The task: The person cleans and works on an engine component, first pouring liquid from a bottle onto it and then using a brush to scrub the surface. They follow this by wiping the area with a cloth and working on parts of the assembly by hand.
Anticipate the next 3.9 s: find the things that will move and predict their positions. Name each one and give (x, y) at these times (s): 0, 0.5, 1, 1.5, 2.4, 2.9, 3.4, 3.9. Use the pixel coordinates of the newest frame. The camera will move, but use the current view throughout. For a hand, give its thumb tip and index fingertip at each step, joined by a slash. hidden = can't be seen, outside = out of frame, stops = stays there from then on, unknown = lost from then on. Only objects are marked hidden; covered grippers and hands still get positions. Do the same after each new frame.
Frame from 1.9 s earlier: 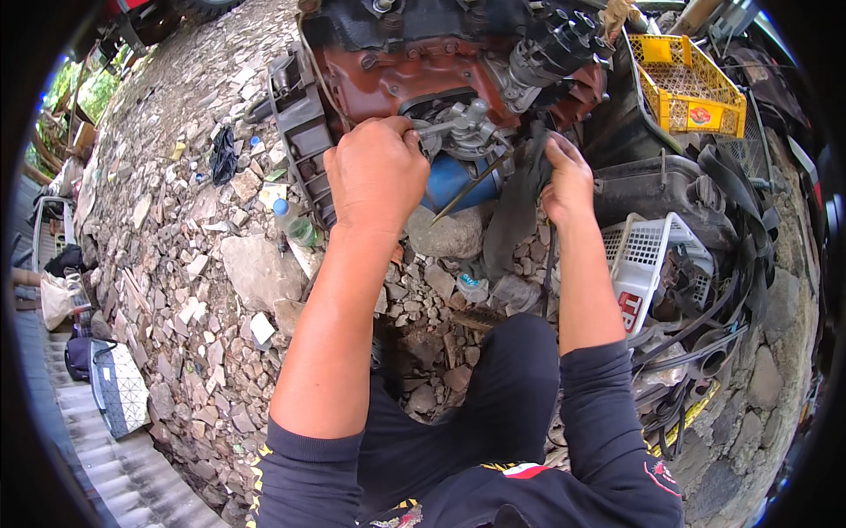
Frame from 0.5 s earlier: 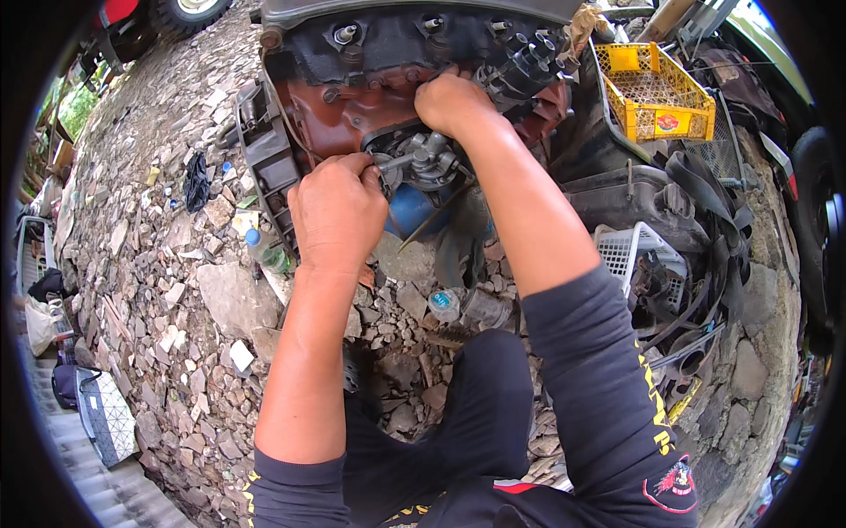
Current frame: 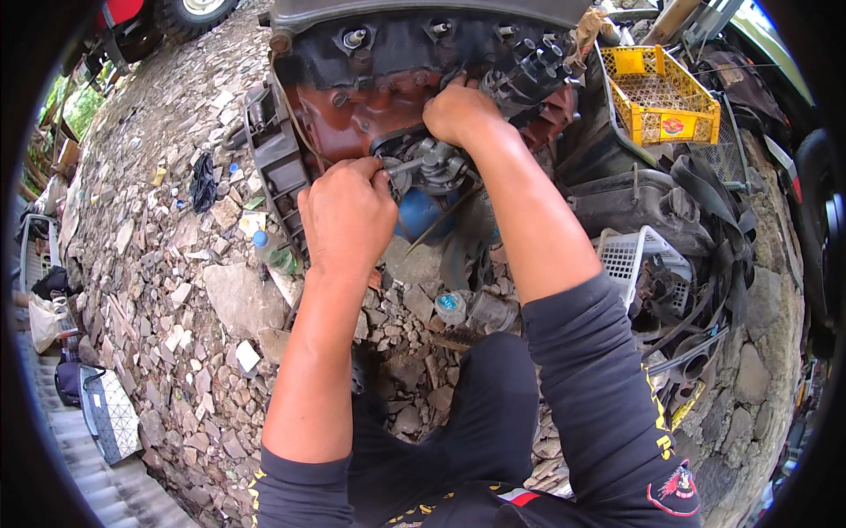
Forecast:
dark grey cloth rag: (468, 240) (474, 217) (474, 208) (475, 212) (451, 218) (444, 220) (445, 214) (454, 219)
right hand: (441, 106)/(467, 78) (455, 111)/(456, 98) (470, 128)/(458, 105) (480, 146)/(466, 126) (431, 141)/(433, 141) (434, 150)/(424, 150) (414, 123)/(417, 112) (431, 153)/(426, 129)

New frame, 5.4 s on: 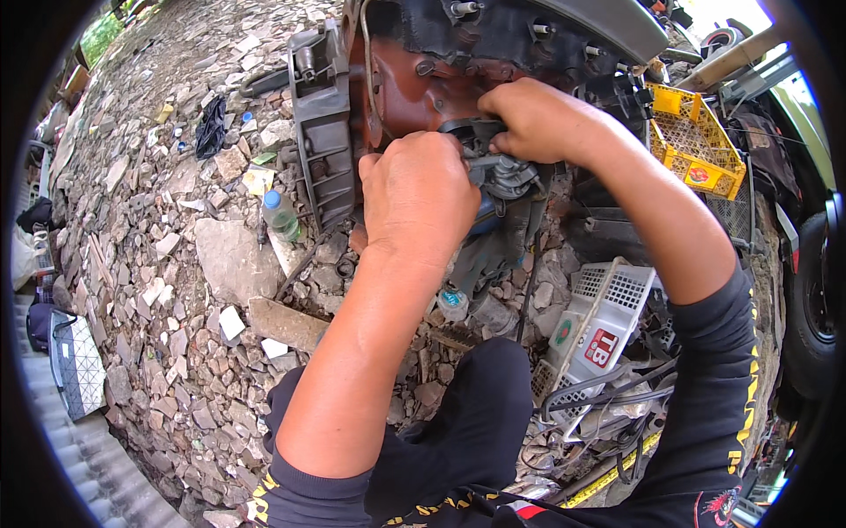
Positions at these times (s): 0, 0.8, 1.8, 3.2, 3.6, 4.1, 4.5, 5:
dark grey cloth rag: (509, 224) (506, 230) (540, 253) (486, 259) (479, 261) (484, 270) (490, 280) (509, 258)
left hand: (455, 164)/(449, 160) (456, 164)/(449, 157) (449, 161)/(439, 155) (444, 155)/(424, 144) (448, 153)/(427, 142) (506, 198)/(485, 176) (501, 240)/(483, 228) (514, 197)/(491, 191)
right hand: (494, 147)/(490, 122) (507, 114)/(508, 94) (617, 173)/(609, 171) (536, 186)/(518, 191) (516, 207)/(514, 198) (502, 247)/(500, 231) (517, 244)/(511, 232) (522, 252)/(504, 239)

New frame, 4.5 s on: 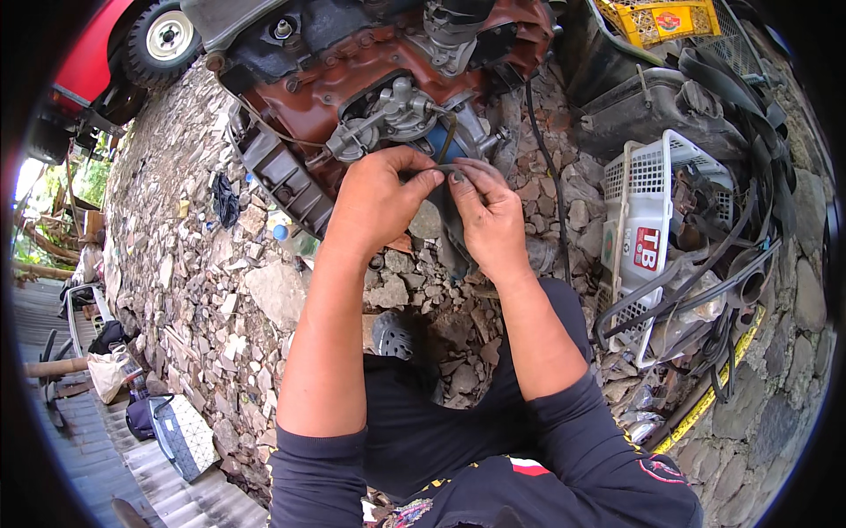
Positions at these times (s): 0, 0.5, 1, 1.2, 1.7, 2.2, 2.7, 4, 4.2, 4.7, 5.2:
dark grey cloth rag: (452, 218) (454, 189) (425, 187) (436, 202) (450, 203) (443, 206) (465, 211) (444, 213) (437, 206) (431, 218) (437, 209)
left hand: (439, 176)/(426, 173) (422, 133)/(407, 138) (349, 114)/(339, 119) (359, 108)/(350, 117) (354, 109)/(348, 117) (359, 107)/(350, 115) (360, 107)/(351, 113) (414, 171)/(403, 179) (394, 148)/(381, 157) (433, 164)/(422, 148) (417, 132)/(407, 118)
right hand: (458, 173)/(454, 164) (464, 178)/(444, 173) (430, 170)/(442, 131) (455, 163)/(453, 129) (473, 166)/(454, 121) (470, 165)/(452, 120) (478, 169)/(467, 169) (461, 190)/(450, 158) (459, 160)/(453, 139) (450, 169)/(448, 166) (446, 170)/(443, 151)

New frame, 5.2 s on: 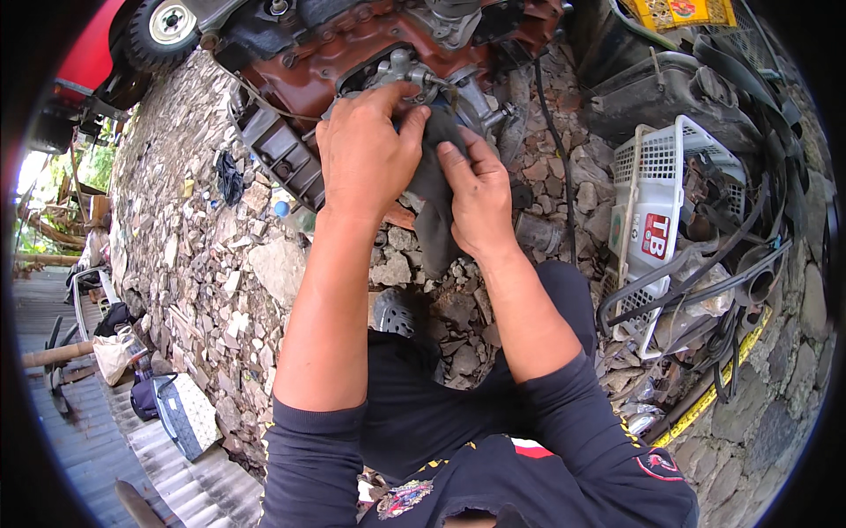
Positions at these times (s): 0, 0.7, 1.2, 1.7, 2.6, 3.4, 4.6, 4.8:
dark grey cloth rag: (434, 185) (448, 215) (474, 213) (476, 207) (472, 190) (449, 196) (426, 167) (416, 178)
left hand: (412, 106)/(402, 92) (356, 88)/(352, 86) (356, 90)/(352, 86) (359, 91)/(356, 86) (358, 87)/(354, 88) (345, 90)/(354, 86) (337, 88)/(347, 87) (337, 89)/(350, 89)
right hand: (443, 145)/(441, 126) (442, 140)/(446, 94) (465, 143)/(448, 93) (461, 139)/(443, 84) (464, 138)/(430, 98) (421, 153)/(397, 108) (409, 157)/(393, 106) (403, 154)/(376, 105)

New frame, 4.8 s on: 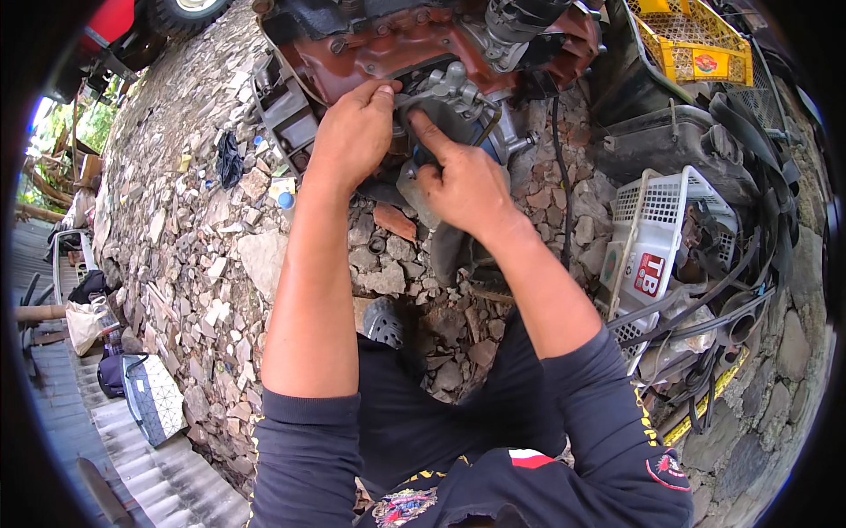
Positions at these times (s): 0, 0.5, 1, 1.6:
dark grey cloth rag: (444, 191) (441, 216) (453, 209) (454, 193)
left hand: (381, 87)/(389, 89) (364, 82)/(375, 83) (361, 92)/(368, 97) (367, 91)/(371, 97)
right hand: (434, 165)/(416, 111) (420, 156)/(407, 100) (424, 128)/(400, 84) (434, 110)/(414, 80)

